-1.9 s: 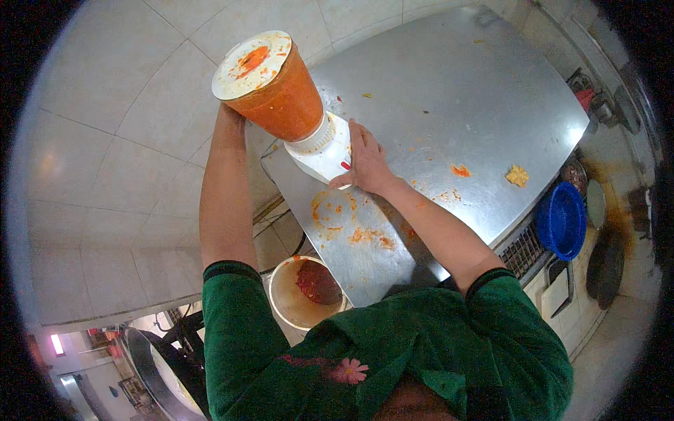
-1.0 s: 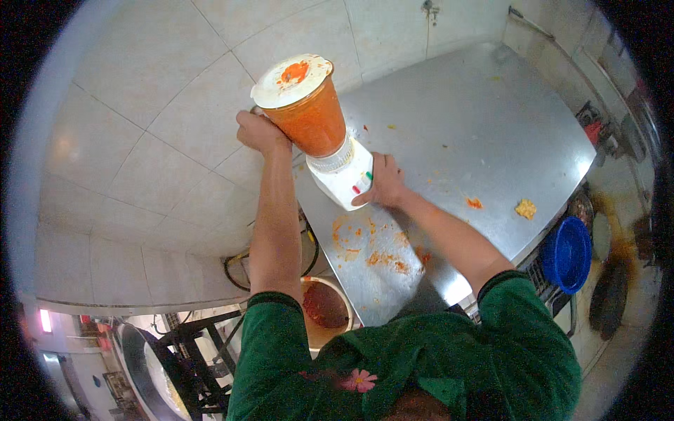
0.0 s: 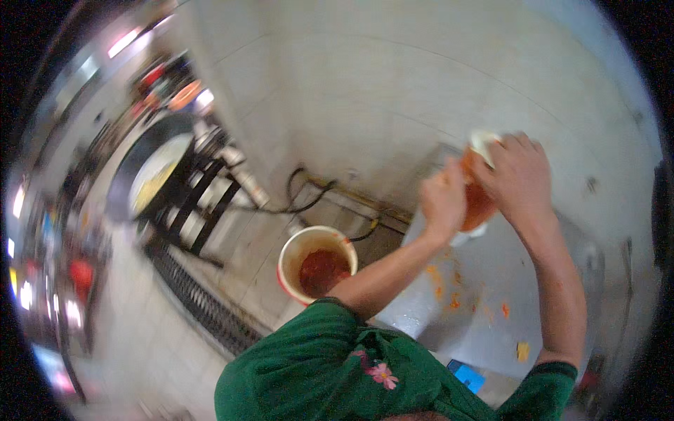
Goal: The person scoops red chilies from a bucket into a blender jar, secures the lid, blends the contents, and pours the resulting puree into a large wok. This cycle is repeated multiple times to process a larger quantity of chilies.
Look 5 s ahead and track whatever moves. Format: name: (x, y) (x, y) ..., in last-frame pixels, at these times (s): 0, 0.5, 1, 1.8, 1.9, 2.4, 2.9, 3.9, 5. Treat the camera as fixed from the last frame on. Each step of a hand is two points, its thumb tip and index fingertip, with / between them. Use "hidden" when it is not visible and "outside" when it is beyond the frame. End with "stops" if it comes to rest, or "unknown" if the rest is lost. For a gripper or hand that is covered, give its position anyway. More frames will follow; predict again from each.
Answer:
clear blender jar: (476, 196) (434, 256) (286, 349) (159, 294) (153, 270) (144, 161) (190, 91) (202, 84) (239, 241)
white blender lid: (484, 145) (492, 188) (480, 310) stops
left hand: (451, 158)/(461, 183) (394, 248)/(408, 260) (244, 349)/(270, 350) (141, 295)/(148, 307) (135, 273)/(142, 283) (126, 162)/(129, 170) (184, 75)/(184, 79) (203, 71)/(203, 75) (224, 235)/(221, 238)
right hand: (480, 159)/(496, 161) (516, 155)/(520, 157) (481, 272)/(474, 270) (477, 239)/(494, 230) (452, 207)/(470, 199) (212, 67)/(214, 51) (198, 58)/(192, 49) (198, 59)/(193, 51) (327, 301)/(333, 302)

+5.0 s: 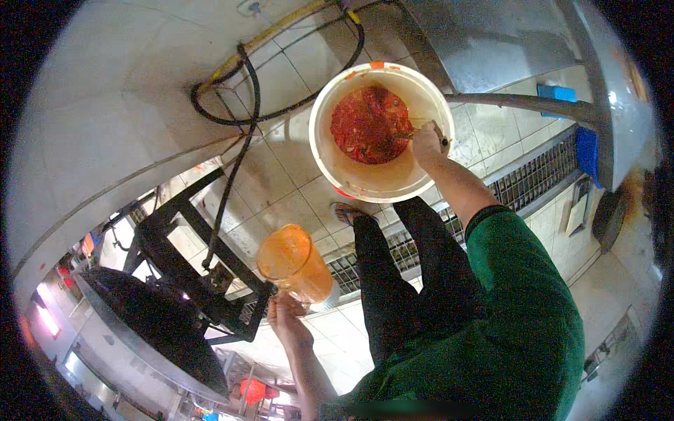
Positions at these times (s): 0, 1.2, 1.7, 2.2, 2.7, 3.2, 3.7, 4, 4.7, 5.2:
clear blender jar: (298, 266) (299, 215) (317, 177) (380, 157) (386, 164) (321, 235) (303, 232) (310, 214) (363, 163) (390, 146)
long metal ladle: (409, 135) (392, 145) (439, 157) (461, 159) (476, 143) (385, 127) (388, 139) (407, 148) (481, 157) (473, 155)
left hand: (280, 295)/(286, 302) (293, 237)/(300, 244) (319, 188)/(313, 195) (374, 169)/(377, 179) (357, 202)/(360, 205) (305, 275)/(309, 261) (290, 276)/(295, 261) (291, 253)/(297, 251) (343, 185)/(348, 174) (367, 170)/(373, 167)
right hand: (421, 150)/(423, 142) (410, 171)/(406, 164) (478, 217)/(466, 188) (485, 256)/(496, 220) (482, 226)/(495, 193) (385, 151)/(388, 147) (395, 151)/(397, 152) (437, 188)/(430, 170) (513, 246)/(505, 210) (486, 250)/(490, 212)

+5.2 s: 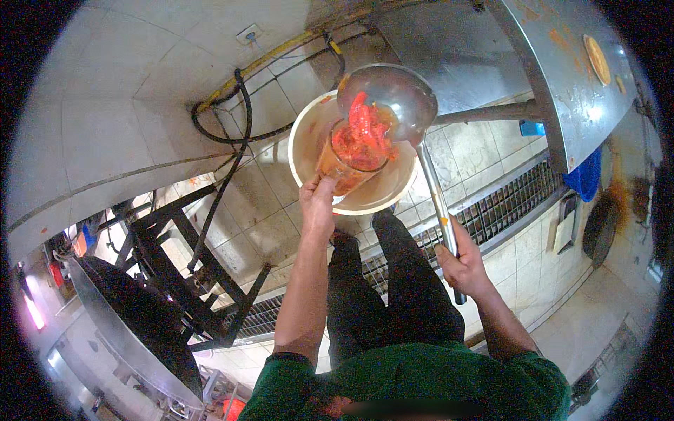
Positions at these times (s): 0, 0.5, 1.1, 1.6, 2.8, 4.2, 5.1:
clear blender jar: (351, 158) (333, 164) (311, 202) (404, 214) (585, 67) (626, 122) (622, 105)
long metal ladle: (424, 161) (399, 176) hidden hidden hidden hidden hidden
left hand: (330, 178)/(336, 176) (302, 190)/(309, 193) (259, 240)/(276, 240) (439, 261)/(436, 218) (604, 80)/(603, 88) unknown
right hand: (441, 249)/(444, 213) (398, 204)/(402, 192) (383, 253)/(365, 225) (462, 291)/(465, 282) (609, 170)/(606, 159) unknown

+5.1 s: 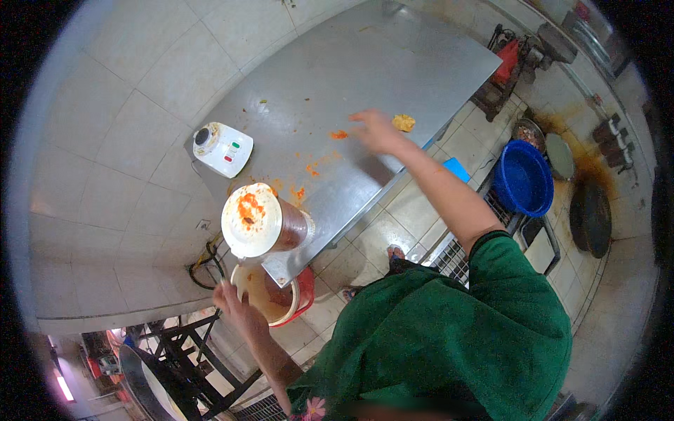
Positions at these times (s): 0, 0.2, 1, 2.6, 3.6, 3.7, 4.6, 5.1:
clear blender jar: (276, 224) (276, 224) (276, 224) (276, 224) (241, 222) (226, 216) (183, 119) (186, 124)
white blender lid: (251, 220) (251, 220) (251, 220) (251, 220) (196, 206) (181, 203) (155, 98) (157, 103)
yellow piece of fried food: (403, 123) (398, 124) outside (385, 137) stops
left hand: (223, 284)/(226, 283) (241, 312)/(244, 318) (329, 320)/(325, 325) (293, 326)/(292, 329) (194, 227)/(210, 234) (181, 226)/(195, 230) (143, 132)/(151, 131) (142, 124)/(153, 120)
right hand: (355, 135)/(350, 121) (407, 129)/(402, 118) (322, 414)/(296, 419) (386, 128)/(388, 116) (392, 118)/(395, 103) (398, 120)/(402, 106) (453, 129)/(457, 120) (307, 119)/(306, 110)

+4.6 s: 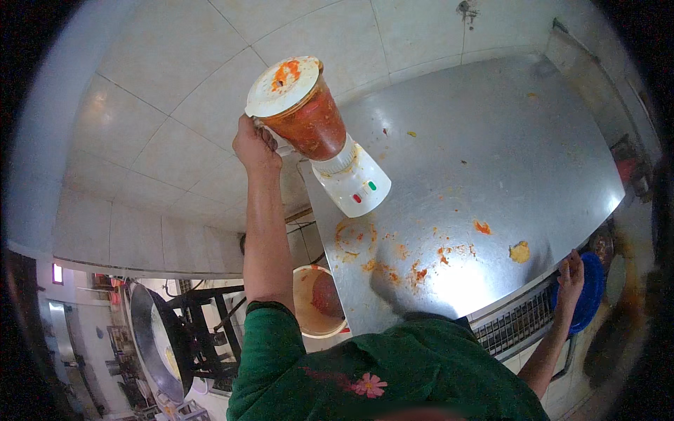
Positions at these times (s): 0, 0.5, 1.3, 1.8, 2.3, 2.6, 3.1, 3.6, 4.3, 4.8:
clear blender jar: (310, 121) (312, 130) (322, 132) (308, 129) stops
white blender lid: (282, 86) (286, 92) (299, 98) (286, 94) (285, 89) (287, 86) (268, 77) (263, 74) (267, 74) (275, 76)
left hand: (246, 114)/(258, 117) (247, 104)/(264, 102) (290, 82)/(301, 74) (262, 112)/(275, 67) (273, 116)/(289, 69) (270, 111)/(289, 67) (252, 102)/(281, 57) (248, 97)/(278, 58) (249, 95)/(278, 58) (259, 102)/(286, 62)
right hand: (566, 262)/(573, 251) (461, 196)/(461, 181) (363, 214)/(390, 172) (380, 189)/(389, 153) (372, 188)/(389, 146) (422, 205)/(445, 162) (498, 337)/(509, 337) (430, 376)/(433, 377) (453, 352)/(454, 353) (453, 353)/(453, 355)

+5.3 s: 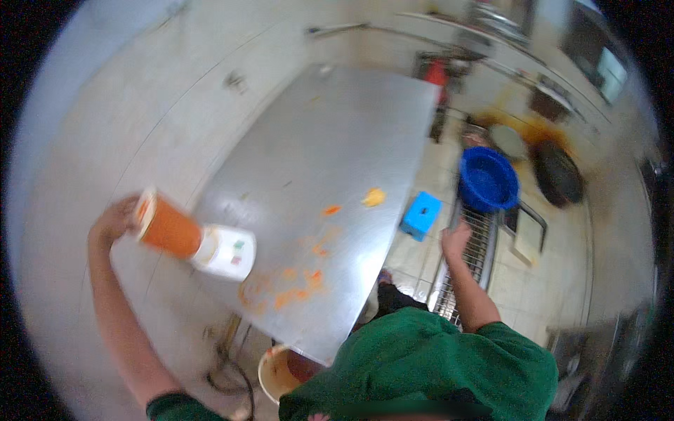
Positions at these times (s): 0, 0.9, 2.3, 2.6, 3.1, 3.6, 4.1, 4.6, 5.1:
clear blender jar: (174, 230) (174, 230) (174, 230) (174, 230) (174, 230) (174, 230) (174, 233) (172, 229) (155, 235)
white blender base: (226, 253) (226, 253) (226, 253) (226, 253) (226, 253) (226, 253) (224, 260) (224, 260) (213, 262)
left hand: (138, 226)/(141, 197) (144, 230)/(145, 197) (132, 234)/(137, 201) (138, 233)/(135, 195) (161, 339)/(181, 331) (140, 281)/(148, 283) (131, 215)/(151, 203) (134, 238)/(143, 229) (128, 258)/(144, 263)
right hand: (441, 231)/(462, 219) (284, 213)/(277, 192) (330, 237)/(334, 212) (390, 226)/(396, 208) (373, 201)/(375, 180) (271, 238)/(265, 219) (241, 276)/(232, 226) (240, 276)/(234, 229) (222, 252)/(217, 207)

